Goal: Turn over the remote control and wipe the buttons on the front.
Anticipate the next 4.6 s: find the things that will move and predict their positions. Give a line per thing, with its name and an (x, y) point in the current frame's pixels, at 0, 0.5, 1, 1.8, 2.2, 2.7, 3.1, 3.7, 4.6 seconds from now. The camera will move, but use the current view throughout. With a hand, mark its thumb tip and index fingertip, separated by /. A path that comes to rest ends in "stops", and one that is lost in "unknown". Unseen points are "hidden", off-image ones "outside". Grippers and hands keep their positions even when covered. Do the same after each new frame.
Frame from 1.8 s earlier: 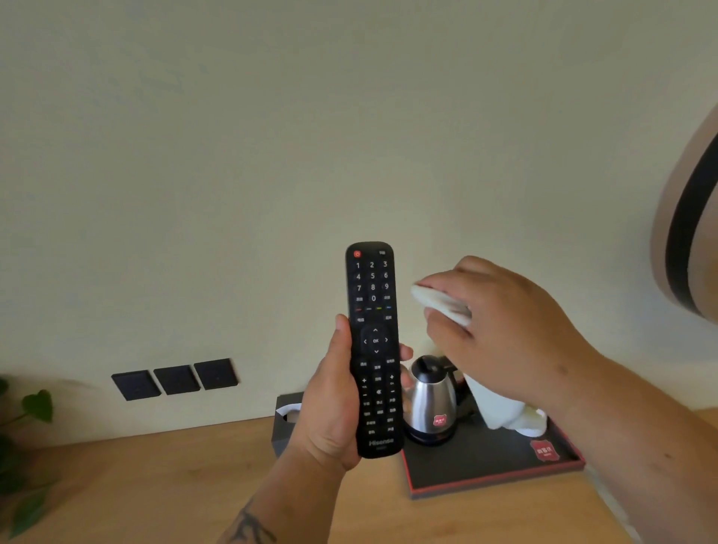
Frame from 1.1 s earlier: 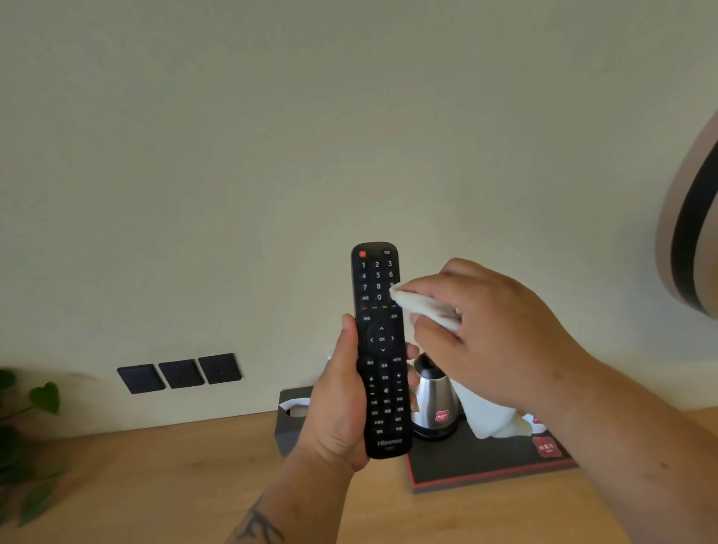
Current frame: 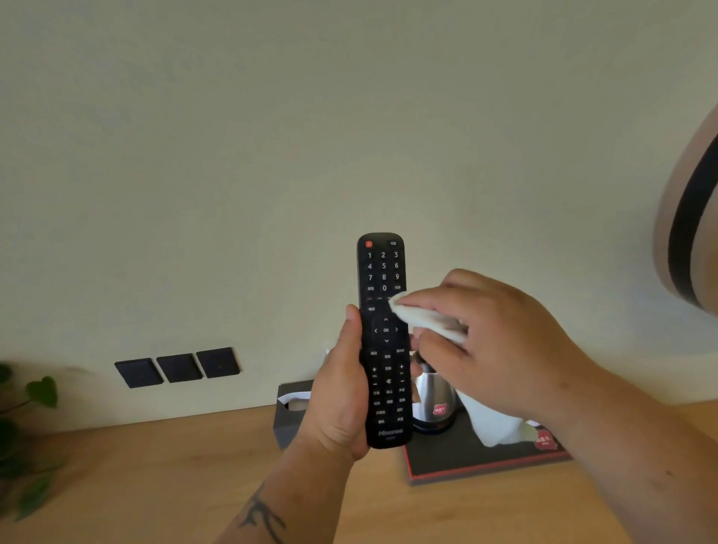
black remote control: (386, 340) (387, 352) (384, 336) (383, 335) (386, 327) (372, 318) (367, 313) (382, 326) (383, 329)
white cloth: (486, 419) (415, 339) (485, 434) (389, 382) (401, 377) (417, 439) (481, 456) (419, 364) (524, 461)
left hand: (353, 308)/(417, 327) (367, 313)/(431, 329) (354, 304)/(412, 322) (363, 309)/(416, 327) (359, 305)/(420, 322) (352, 289)/(397, 287) (350, 291)/(409, 300) (354, 299)/(415, 316) (353, 302)/(410, 304)
right hand: (422, 333)/(397, 304) (407, 350)/(376, 318) (422, 346)/(398, 312) (378, 389)/(352, 361) (400, 389)/(377, 345) (412, 459)/(387, 415) (391, 356)/(376, 332) (432, 375)/(417, 363) (425, 368)/(404, 350)

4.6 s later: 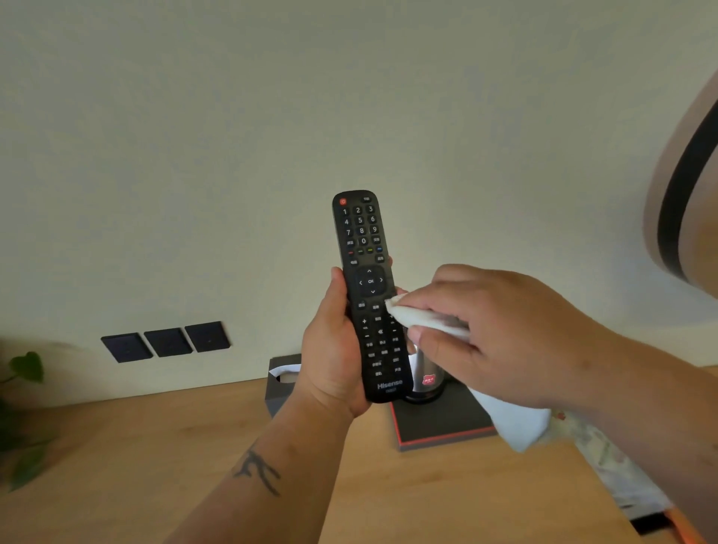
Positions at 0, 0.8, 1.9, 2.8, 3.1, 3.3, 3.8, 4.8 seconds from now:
black remote control: (371, 295) (376, 292) (374, 281) (358, 261) (358, 259) (363, 257) (366, 265) (399, 295)
white cloth: (510, 418) (502, 445) (537, 443) (398, 368) (430, 346) (394, 371) (424, 337) (410, 281)
left hand: (340, 268)/(400, 269) (347, 261)/(415, 278) (344, 252)/(410, 253) (326, 233)/(391, 231) (322, 231)/(389, 231) (328, 230)/(394, 230) (330, 250)/(391, 255) (386, 274)/(433, 283)
right hand: (413, 330)/(392, 314) (410, 353)/(385, 327) (441, 351)/(416, 334) (384, 376)/(358, 341) (416, 351)/(394, 319) (386, 379)/(361, 342) (400, 363)/(395, 310) (403, 281)/(389, 257)

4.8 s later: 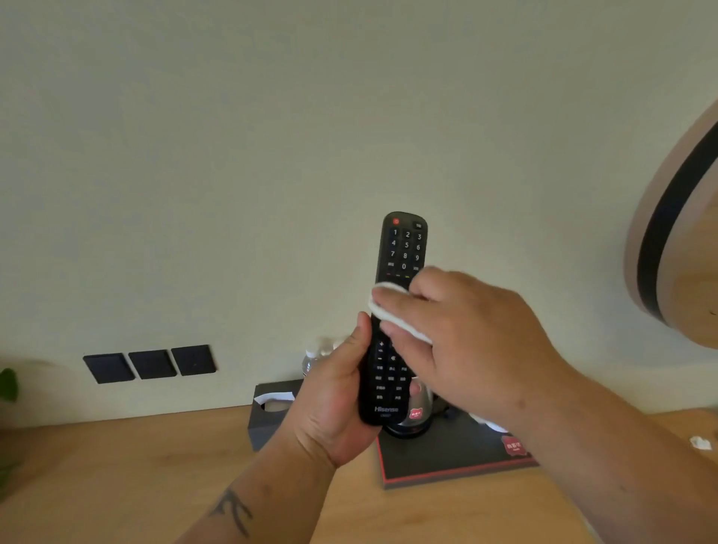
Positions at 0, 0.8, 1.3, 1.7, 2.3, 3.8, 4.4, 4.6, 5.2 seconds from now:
black remote control: (387, 333) (380, 330) (384, 330) (381, 321) (365, 308) (383, 307) (381, 317) (351, 312) (328, 348)
white cloth: (398, 322) (415, 325) (413, 313) (436, 413) (433, 491) (409, 367) (402, 352) (477, 478) (303, 514)
left hand: (375, 312)/(421, 323) (352, 319)/(413, 323) (359, 318)/(416, 325) (357, 313)/(413, 318) (342, 308)/(386, 309) (359, 306)/(405, 315) (366, 316)/(406, 320) (331, 311)/(369, 310) (309, 344)/(346, 348)
right hand: (391, 322)/(379, 297) (417, 331)/(401, 296) (402, 317)/(386, 280) (407, 287)/(408, 242) (395, 370)/(383, 316) (418, 380)/(398, 348) (405, 362)/(392, 325) (425, 371)/(417, 359) (353, 423)/(355, 388)

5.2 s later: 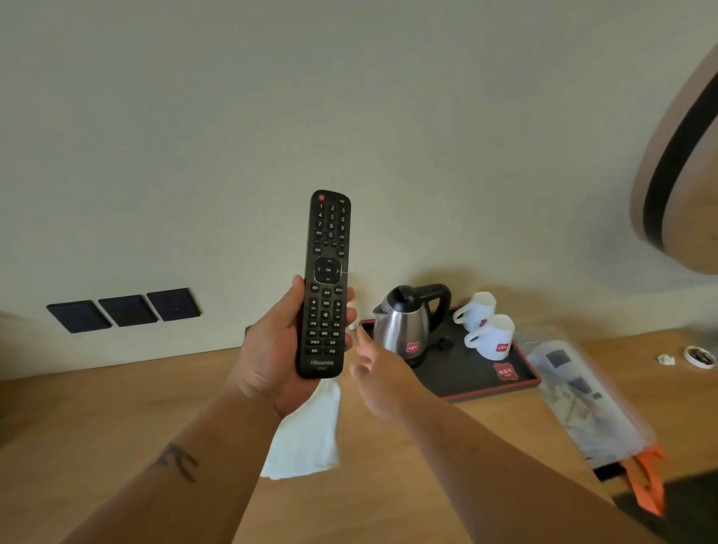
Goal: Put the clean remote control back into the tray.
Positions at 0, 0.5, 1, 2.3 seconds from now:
black remote control: (325, 284) (371, 332) (421, 357) (424, 383)
left hand: (303, 279)/(347, 282) (353, 313)/(389, 335) (397, 397)/(401, 358) (396, 393)/(397, 365)
right hand: (355, 362)/(354, 326) (408, 289)/(413, 245) (455, 361)/(440, 332) (454, 389)/(448, 365)

